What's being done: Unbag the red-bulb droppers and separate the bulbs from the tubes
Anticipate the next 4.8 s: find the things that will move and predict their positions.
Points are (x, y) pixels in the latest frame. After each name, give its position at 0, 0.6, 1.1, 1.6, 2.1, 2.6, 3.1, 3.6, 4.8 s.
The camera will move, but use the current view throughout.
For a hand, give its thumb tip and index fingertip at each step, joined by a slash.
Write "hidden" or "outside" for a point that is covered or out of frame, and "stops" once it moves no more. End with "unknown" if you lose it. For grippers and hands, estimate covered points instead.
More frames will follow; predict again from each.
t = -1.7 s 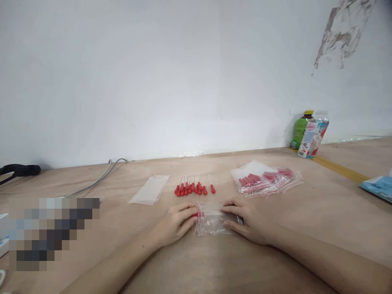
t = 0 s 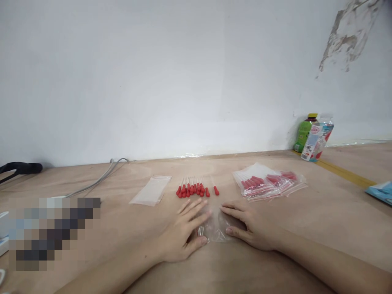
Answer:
clear zip bag: (214, 225) (222, 228) (187, 193) (158, 187) stops
clear zip bag: hidden (253, 181) (253, 181) (254, 182) (217, 227) (211, 227) (201, 233) stops
left hand: (206, 237)/(214, 213) (210, 222)/(208, 208) (175, 196)/(169, 190) (148, 195)/(153, 190) (174, 202)/(181, 193) (207, 235)/(218, 214) (215, 214)/(223, 214) (214, 212)/(219, 214) (214, 216)/(214, 219)
right hand: (230, 231)/(220, 210) (234, 215)/(227, 204) (254, 194)/(244, 187) (264, 173)/(257, 170) (226, 207)/(226, 212) (224, 223)/(218, 214) (214, 221)/(220, 207) (219, 220)/(220, 206) (221, 215)/(220, 221)

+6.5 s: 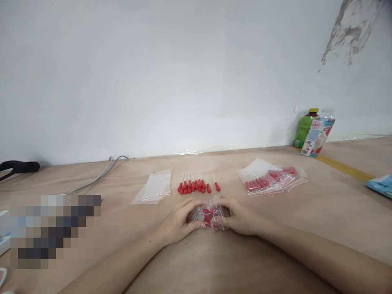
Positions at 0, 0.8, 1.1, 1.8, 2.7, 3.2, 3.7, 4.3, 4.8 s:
clear zip bag: (207, 215) (208, 213) (207, 212) (210, 223) (210, 223) (212, 223) (211, 220) (212, 224) (203, 233)
small bunch of red-bulb droppers: hidden (209, 210) (217, 199) (220, 172) (213, 182) stops
small bunch of red-bulb droppers: hidden hidden hidden (207, 225) (207, 225) (207, 225) (211, 217) (220, 214) (245, 182)
left hand: (205, 225)/(206, 204) (204, 220)/(205, 204) (204, 219)/(204, 203) (203, 239)/(210, 207) (203, 239)/(209, 208) (204, 224)/(209, 210) stops
right hand: (214, 220)/(210, 212) (213, 215)/(207, 209) (219, 201)/(216, 197) (223, 174)/(220, 171) (222, 187)/(220, 181) (221, 226)/(216, 223) (220, 222)/(221, 218) (225, 219)/(225, 211) (249, 173)/(246, 171)

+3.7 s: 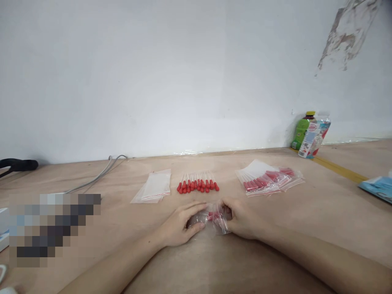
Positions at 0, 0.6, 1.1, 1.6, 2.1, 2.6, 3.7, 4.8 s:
clear zip bag: (210, 219) (211, 223) (201, 231) (201, 231) (200, 231) (197, 231) (151, 188) (151, 188)
small bunch of red-bulb droppers: (209, 216) (219, 213) (243, 182) (218, 179) stops
clear zip bag: (255, 177) (255, 177) hidden hidden hidden (254, 178) (208, 230) (203, 230)
right hand: (218, 221)/(219, 217) (224, 218)/(224, 210) (247, 173)/(244, 172) (223, 184)/(215, 181) (223, 188)/(220, 183) (260, 174)/(267, 176) (205, 200)/(210, 199) (216, 225)/(220, 211)

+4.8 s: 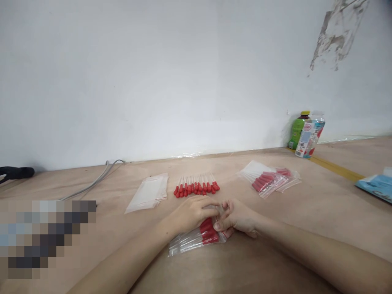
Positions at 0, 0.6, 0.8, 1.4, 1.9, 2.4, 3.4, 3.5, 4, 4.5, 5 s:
clear zip bag: (199, 235) (198, 238) (198, 238) (197, 237) (197, 231) (203, 221) (206, 221) (206, 220) (206, 219) stops
small bunch of red-bulb droppers: hidden hidden hidden hidden hidden hidden (210, 215) (210, 215) (221, 208) (244, 183) (226, 180)
left hand: (215, 216)/(218, 217) (208, 213)/(212, 219) (209, 213)/(211, 218) (206, 210)/(207, 217) (206, 207)/(211, 209) (200, 236)/(204, 207) (204, 233)/(205, 208) (203, 233)/(204, 207) (202, 231)/(204, 207) stops
right hand: (212, 230)/(217, 215) (216, 215)/(215, 213) (219, 219)/(210, 219) (221, 217)/(221, 223) (222, 216)/(217, 223) (216, 232)/(211, 218) (215, 226)/(214, 217) (214, 225)/(213, 219) (224, 213)/(225, 207) (248, 178)/(246, 178) (229, 184)/(225, 180)

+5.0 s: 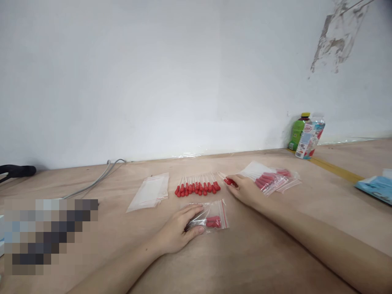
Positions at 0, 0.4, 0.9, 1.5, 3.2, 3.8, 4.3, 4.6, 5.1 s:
clear zip bag: (207, 216) (207, 217) (207, 217) (206, 221) (194, 233) (193, 228) (174, 202) (144, 191) (144, 197)
small bunch of red-bulb droppers: (208, 222) (208, 222) (208, 222) (208, 225) (233, 180) (231, 183) stops
clear zip bag: hidden hidden (260, 179) (260, 179) (260, 179) (260, 179) (260, 179) (259, 170) (213, 235)
left hand: (203, 228)/(207, 208) (203, 229)/(207, 209) (203, 229)/(207, 208) (203, 229)/(207, 208) (210, 245)/(218, 218) (191, 212)/(185, 198) (176, 188)/(173, 185) (146, 180)/(138, 177) (191, 203)/(194, 189)
right hand: (230, 184)/(226, 180) (224, 192)/(221, 185) (227, 203)/(227, 205) (218, 234)/(218, 227) (236, 185)/(228, 182) (265, 170)/(271, 166) (265, 173)/(272, 179) (262, 160)/(264, 164) (216, 211)/(221, 212)

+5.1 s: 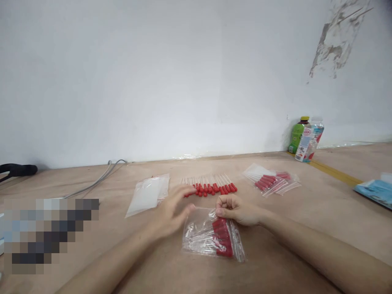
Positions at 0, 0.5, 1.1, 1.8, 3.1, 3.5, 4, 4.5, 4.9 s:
clear zip bag: (213, 234) (209, 229) (204, 232) (204, 232) (211, 225) (210, 220) (211, 222) (210, 222) (211, 219)
left hand: (192, 204)/(195, 190) (207, 237)/(213, 211) (215, 215)/(227, 214) (218, 215)/(215, 221) (205, 242)/(206, 210) (207, 235)/(207, 207) stops
right hand: (217, 212)/(221, 213) (223, 225)/(222, 209) (217, 224)/(224, 207) (221, 220)/(222, 206) (222, 235)/(219, 225) (221, 229)/(216, 219) (218, 225)/(216, 214) (219, 228)/(220, 223) (221, 222)/(221, 217)

